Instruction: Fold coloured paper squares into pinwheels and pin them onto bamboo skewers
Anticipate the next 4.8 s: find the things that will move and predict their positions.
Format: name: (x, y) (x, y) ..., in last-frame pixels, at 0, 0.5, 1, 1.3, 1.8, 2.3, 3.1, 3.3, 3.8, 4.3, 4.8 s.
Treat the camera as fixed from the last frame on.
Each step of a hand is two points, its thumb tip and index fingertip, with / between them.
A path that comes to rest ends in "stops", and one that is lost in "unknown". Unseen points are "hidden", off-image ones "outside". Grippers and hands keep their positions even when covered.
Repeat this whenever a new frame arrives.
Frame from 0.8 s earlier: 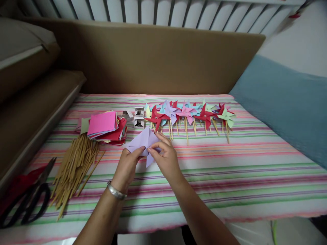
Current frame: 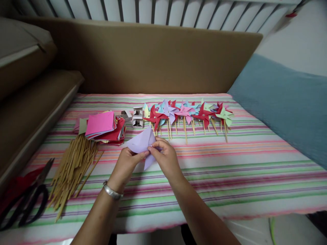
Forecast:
lavender paper square (pinwheel): (145, 146) (143, 146) (146, 148) (148, 149) (147, 149) (146, 148) (131, 145) (132, 145) (137, 145) (139, 146) (142, 149)
left hand: (151, 151)/(149, 142) (147, 148)/(147, 143) (150, 151)/(149, 146) (147, 153)/(147, 152) (146, 151)/(142, 155) (148, 148)/(148, 145) (131, 144)/(132, 142) (132, 145)/(132, 144) (138, 148)/(139, 147) (141, 149)/(140, 149) (144, 152)/(145, 153)
right hand: (149, 147)/(151, 149) (149, 146)/(150, 147) (149, 149)/(151, 135) (151, 148)/(152, 137) (149, 148)/(150, 139) (148, 147)/(150, 138) (146, 156)/(139, 155) (144, 156)/(140, 155) (146, 153)/(141, 153) (146, 156)/(141, 156) (147, 153)/(145, 155)

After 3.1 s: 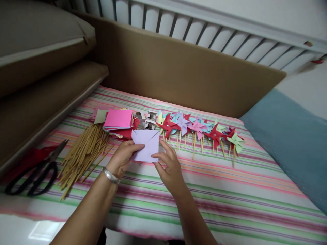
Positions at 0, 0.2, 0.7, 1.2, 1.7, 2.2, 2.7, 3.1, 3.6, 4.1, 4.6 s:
lavender paper square (pinwheel): (146, 146) (146, 145) (151, 147) (152, 149) (154, 153) (155, 152) (162, 165) (167, 161) (165, 153) (152, 147) (147, 144)
left hand: (147, 145)/(147, 143) (147, 146)/(146, 145) (152, 151)/(151, 150) (154, 152)/(152, 152) (156, 156)/(156, 157) (156, 157)/(156, 158) (161, 169)/(161, 171) (163, 162)/(161, 154) (166, 155)/(166, 153) (153, 146)/(150, 146) (147, 143)/(146, 142)
right hand: (158, 160)/(152, 157) (157, 160)/(152, 158) (158, 157)/(153, 156) (156, 160)/(153, 158) (158, 157)/(156, 159) (160, 157)/(160, 153) (164, 167)/(161, 147) (167, 161)/(167, 144) (168, 151)/(172, 141) (167, 151)/(169, 141) (159, 157)/(154, 156)

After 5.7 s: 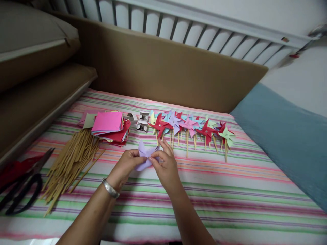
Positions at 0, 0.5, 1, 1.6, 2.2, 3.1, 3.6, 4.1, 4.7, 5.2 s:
lavender paper square (pinwheel): (148, 157) (150, 163) (155, 157) (149, 156) (137, 150) (146, 154) (147, 157) (124, 138) (126, 140) (126, 142)
left hand: (150, 159)/(150, 157) (148, 164)/(147, 167) (153, 157)/(150, 149) (150, 153)/(149, 152) (139, 148)/(138, 148) (150, 155)/(149, 155) (152, 157)/(153, 154) (127, 140)/(125, 140) stops
right hand: (151, 157)/(151, 159) (153, 164)/(152, 149) (156, 158)/(157, 149) (155, 154)/(157, 146) (150, 162)/(144, 162) (151, 157)/(150, 159) (152, 157)/(153, 159) (153, 156)/(151, 155) (137, 165)/(133, 166) (140, 163)/(135, 164)

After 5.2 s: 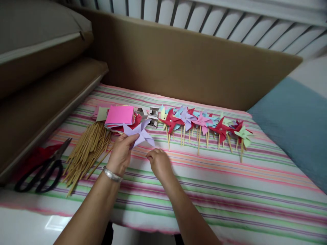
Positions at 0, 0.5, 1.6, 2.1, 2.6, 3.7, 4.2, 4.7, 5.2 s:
lavender paper square (pinwheel): (139, 135) (154, 142) (159, 146) (160, 147) (160, 149) (161, 150) (161, 151) stops
small metal pin: (147, 157) (163, 151) (163, 147) (163, 149) (163, 150) (163, 150) (164, 150) hidden hidden
left hand: (142, 135)/(138, 133) (156, 143)/(153, 141) (164, 147)/(163, 144) (164, 148)/(164, 144) (164, 149)/(164, 147) (164, 150)/(164, 147) (165, 150)/(165, 147) (167, 151)/(165, 148) (166, 152)/(166, 148)
right hand: (150, 157)/(146, 158) (167, 151)/(163, 152) (165, 149)/(163, 150) (164, 151)/(164, 151) (164, 150)/(164, 151) (164, 151)/(165, 152) stops

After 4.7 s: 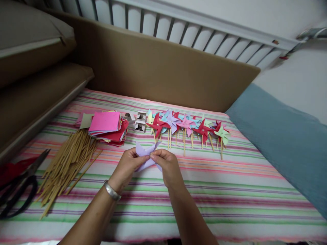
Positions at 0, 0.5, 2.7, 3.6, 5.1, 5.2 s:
lavender paper square (pinwheel): (147, 156) (147, 157) (104, 143) (129, 146) (151, 160) (151, 160)
bamboo skewer: (85, 171) (85, 171) hidden (165, 144) (150, 151) (150, 151)
left hand: (152, 156)/(151, 153) (151, 157)/(151, 153) (103, 141)/(108, 139) (129, 144)/(126, 141) (147, 156)/(150, 156) (147, 156)/(150, 155)
right hand: (151, 155)/(152, 156) (150, 156)/(152, 157) (116, 159)/(118, 159) (176, 144)/(174, 143) (152, 155)/(149, 152) (151, 156)/(149, 153)

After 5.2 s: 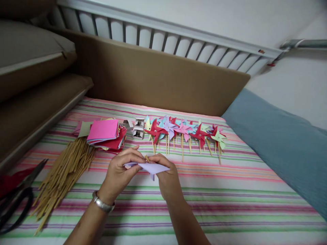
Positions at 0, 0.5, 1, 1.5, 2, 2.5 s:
lavender paper square (pinwheel): (148, 168) (148, 168) (148, 167) (147, 166) (145, 166) (136, 156)
left hand: (145, 164)/(147, 163) (144, 164)/(146, 163) (144, 164)/(145, 163) (143, 163)/(142, 163) (140, 162)/(139, 162) (137, 154)/(132, 150)

